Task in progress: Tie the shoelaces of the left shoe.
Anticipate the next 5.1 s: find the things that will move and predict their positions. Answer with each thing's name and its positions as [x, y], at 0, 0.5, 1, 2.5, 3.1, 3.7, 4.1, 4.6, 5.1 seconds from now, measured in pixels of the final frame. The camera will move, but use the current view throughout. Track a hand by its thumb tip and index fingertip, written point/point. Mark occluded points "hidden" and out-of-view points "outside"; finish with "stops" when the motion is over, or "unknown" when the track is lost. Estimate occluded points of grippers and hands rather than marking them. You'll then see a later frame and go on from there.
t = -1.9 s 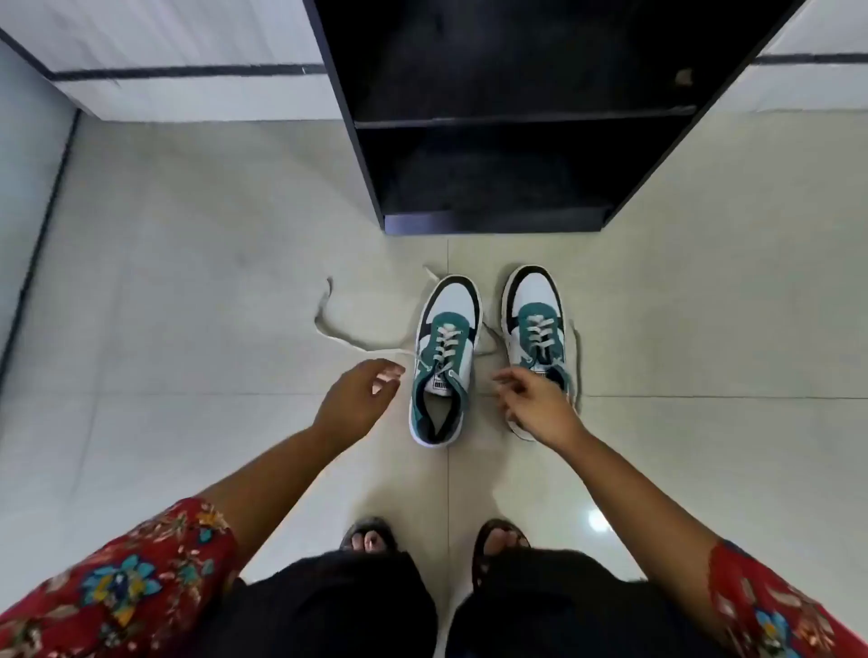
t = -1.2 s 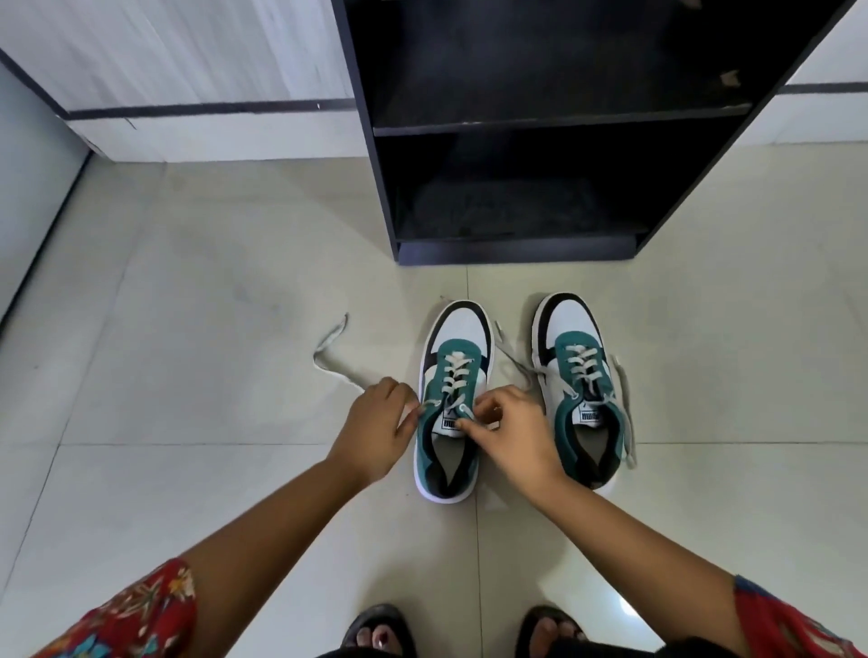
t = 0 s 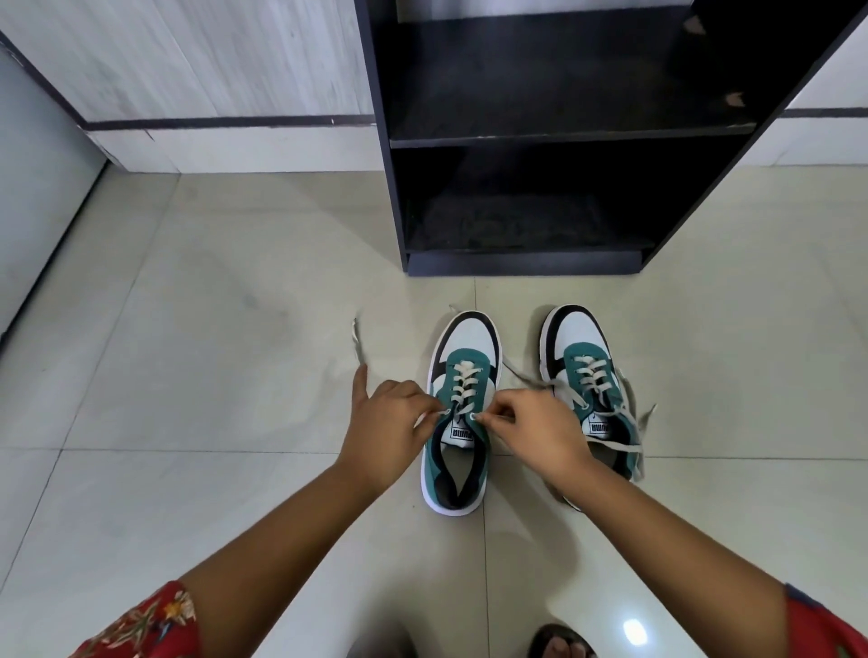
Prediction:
white, teal and black sneaker: [461, 411] [461, 415] [463, 415] [458, 425] stops
left hand: [433, 413]/[438, 410] [412, 410]/[409, 419] [422, 400]/[428, 428] [449, 375]/[448, 382] [436, 400]/[436, 420] [379, 433]/[372, 424] [420, 423]/[431, 412] [397, 425]/[399, 423] [425, 420]/[425, 425]
right hand: [476, 410]/[488, 419] [506, 420]/[518, 437] [489, 409]/[492, 449] [447, 422]/[447, 419] [451, 414]/[452, 408] [552, 452]/[538, 431] [458, 432]/[475, 440] [519, 433]/[529, 434] [474, 432]/[482, 438]

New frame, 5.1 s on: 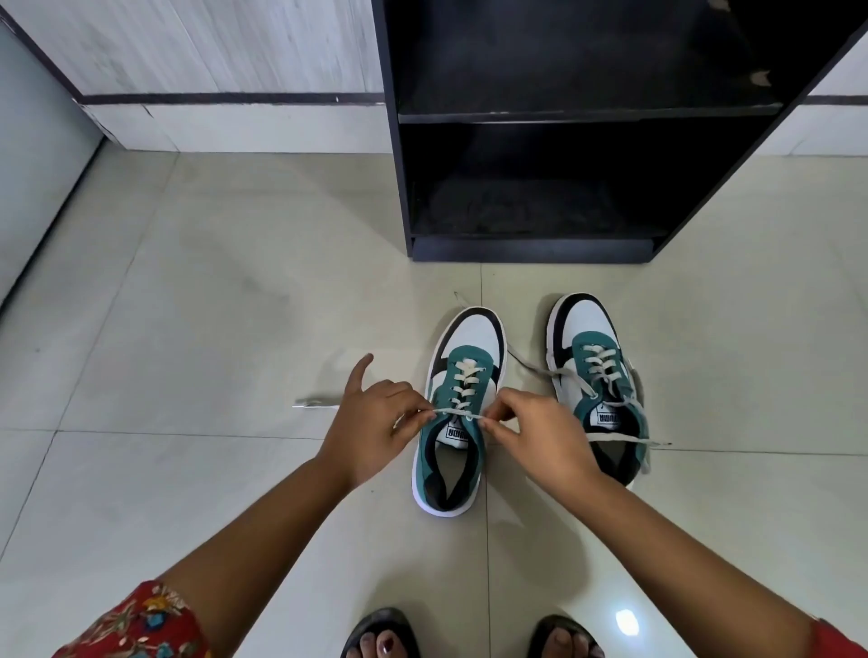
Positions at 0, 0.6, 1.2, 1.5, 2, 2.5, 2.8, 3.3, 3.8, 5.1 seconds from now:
left hand: [430, 407]/[429, 412] [407, 414]/[401, 425] [400, 368]/[428, 383] [416, 355]/[423, 385] [437, 396]/[434, 399] [424, 410]/[420, 417] [397, 380]/[420, 405] [420, 367]/[444, 368] [464, 391]/[471, 379] [449, 383]/[437, 383]
right hand: [480, 419]/[488, 425] [491, 421]/[501, 433] [500, 395]/[483, 411] [486, 394]/[485, 407] [468, 448]/[486, 436] [493, 431]/[495, 454] [499, 419]/[494, 439] [489, 385]/[474, 396] [468, 394]/[473, 383] [471, 363]/[475, 403]

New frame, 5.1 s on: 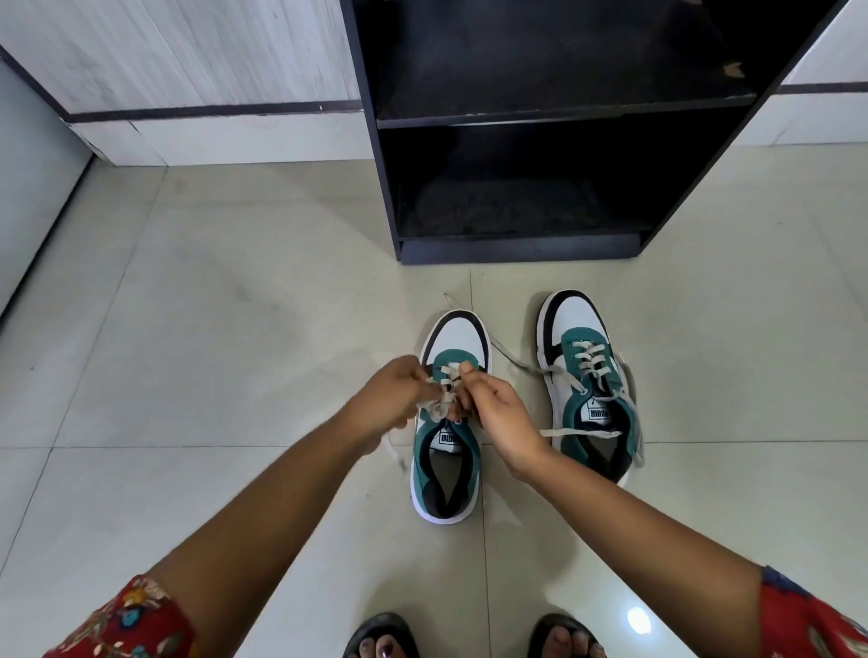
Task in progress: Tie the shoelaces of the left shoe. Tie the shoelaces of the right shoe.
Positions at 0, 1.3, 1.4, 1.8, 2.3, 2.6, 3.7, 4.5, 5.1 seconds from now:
white, teal and black sneaker: [449, 415] [450, 416] [450, 415] [446, 419] [395, 390] [401, 381] stops
white, teal and black sneaker: [585, 387] [585, 387] [585, 387] [585, 387] [585, 387] [585, 387] [570, 395] stops
left hand: [438, 384]/[425, 385] [392, 398]/[390, 405] [394, 403]/[392, 411] [463, 454]/[419, 395] [386, 414]/[373, 373] [441, 396]/[447, 356] [552, 385]/[556, 379] [480, 375]/[475, 385] [558, 376]/[550, 397]
right hand: [458, 363]/[463, 404] [492, 411]/[497, 441] [493, 414]/[495, 443] [464, 475]/[481, 413] [403, 425]/[411, 388] [556, 409]/[545, 394] [605, 402]/[602, 402] [637, 425]/[644, 435] [610, 395]/[601, 427]

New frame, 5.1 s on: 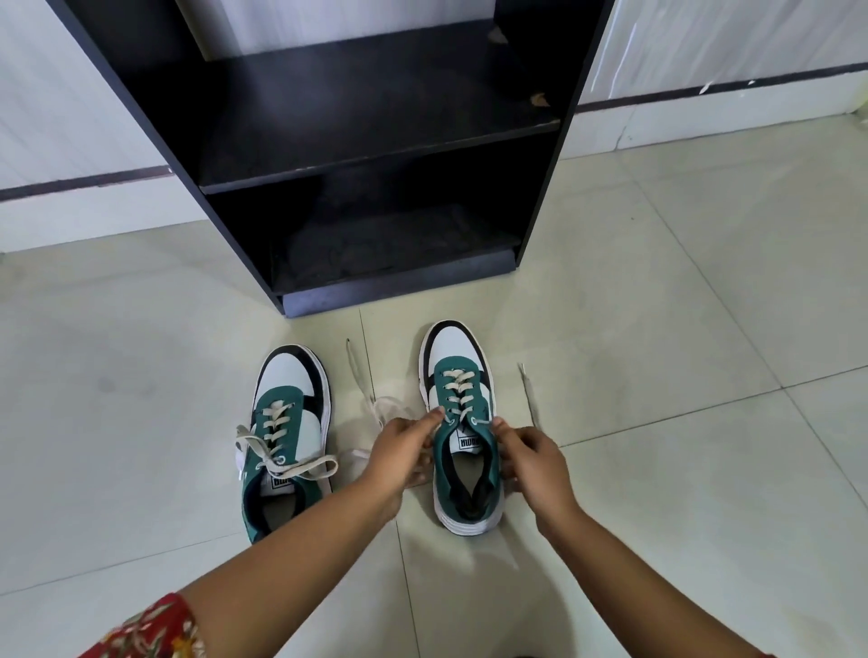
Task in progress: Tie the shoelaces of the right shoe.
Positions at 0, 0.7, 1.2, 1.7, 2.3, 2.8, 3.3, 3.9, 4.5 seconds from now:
left hand: [443, 410]/[439, 433] [410, 399]/[424, 409] [401, 416]/[411, 416] [451, 393]/[458, 376] [437, 403]/[418, 429] [384, 372]/[353, 406] [406, 421]/[421, 398] [393, 441]/[388, 440] [421, 428]/[418, 435]
right hand: [496, 417]/[494, 450] [500, 417]/[480, 422] [505, 433]/[504, 434] [444, 411]/[445, 420] [457, 430]/[444, 386] [527, 375]/[550, 418] [508, 437]/[503, 416] [515, 446]/[513, 469] [490, 451]/[493, 446]

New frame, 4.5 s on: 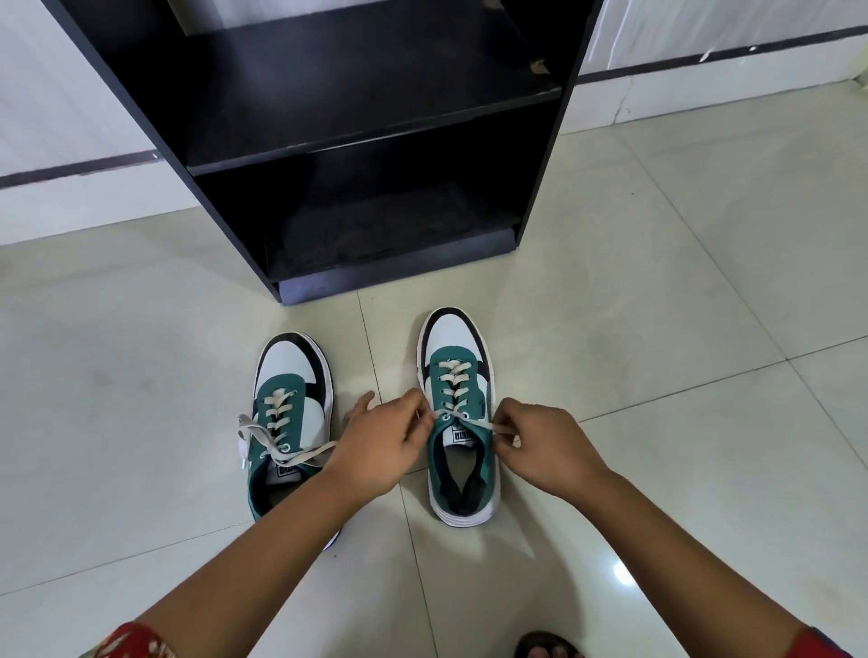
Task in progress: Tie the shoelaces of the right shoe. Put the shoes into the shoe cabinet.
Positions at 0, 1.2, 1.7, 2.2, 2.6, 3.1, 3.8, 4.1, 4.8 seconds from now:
white, teal and black sneaker: [458, 414] [456, 421] [456, 419] [458, 418] [458, 419] [459, 419] [456, 422] [458, 421] [455, 433]
left hand: [426, 411]/[424, 417] [428, 369]/[446, 385] [456, 381]/[462, 386] [444, 394]/[443, 384] [444, 381]/[445, 372] [455, 385]/[435, 386] [410, 396]/[410, 405] [402, 397]/[399, 404] [365, 455]/[351, 414]
right hand: [497, 431]/[499, 426] [479, 379]/[458, 387] [459, 391]/[460, 380] [471, 373]/[469, 383] [483, 359]/[472, 379] [474, 402]/[474, 411] [516, 410]/[529, 422] [521, 414]/[534, 424] [478, 468]/[495, 446]

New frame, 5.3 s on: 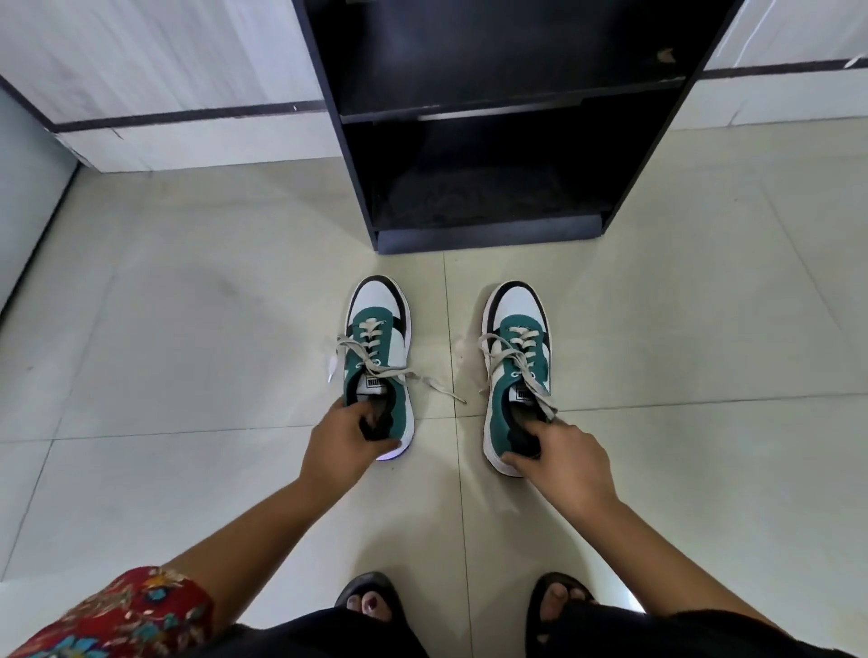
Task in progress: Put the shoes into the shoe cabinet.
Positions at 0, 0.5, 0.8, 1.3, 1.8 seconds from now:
white, teal and black sneaker: [376, 366] [424, 261] outside outside outside
white, teal and black sneaker: [517, 376] [545, 247] outside outside outside
left hand: [398, 445]/[385, 433] [428, 360]/[379, 348] outside outside outside
right hand: [505, 449]/[516, 422] [538, 362]/[568, 359] outside/[823, 32] outside outside

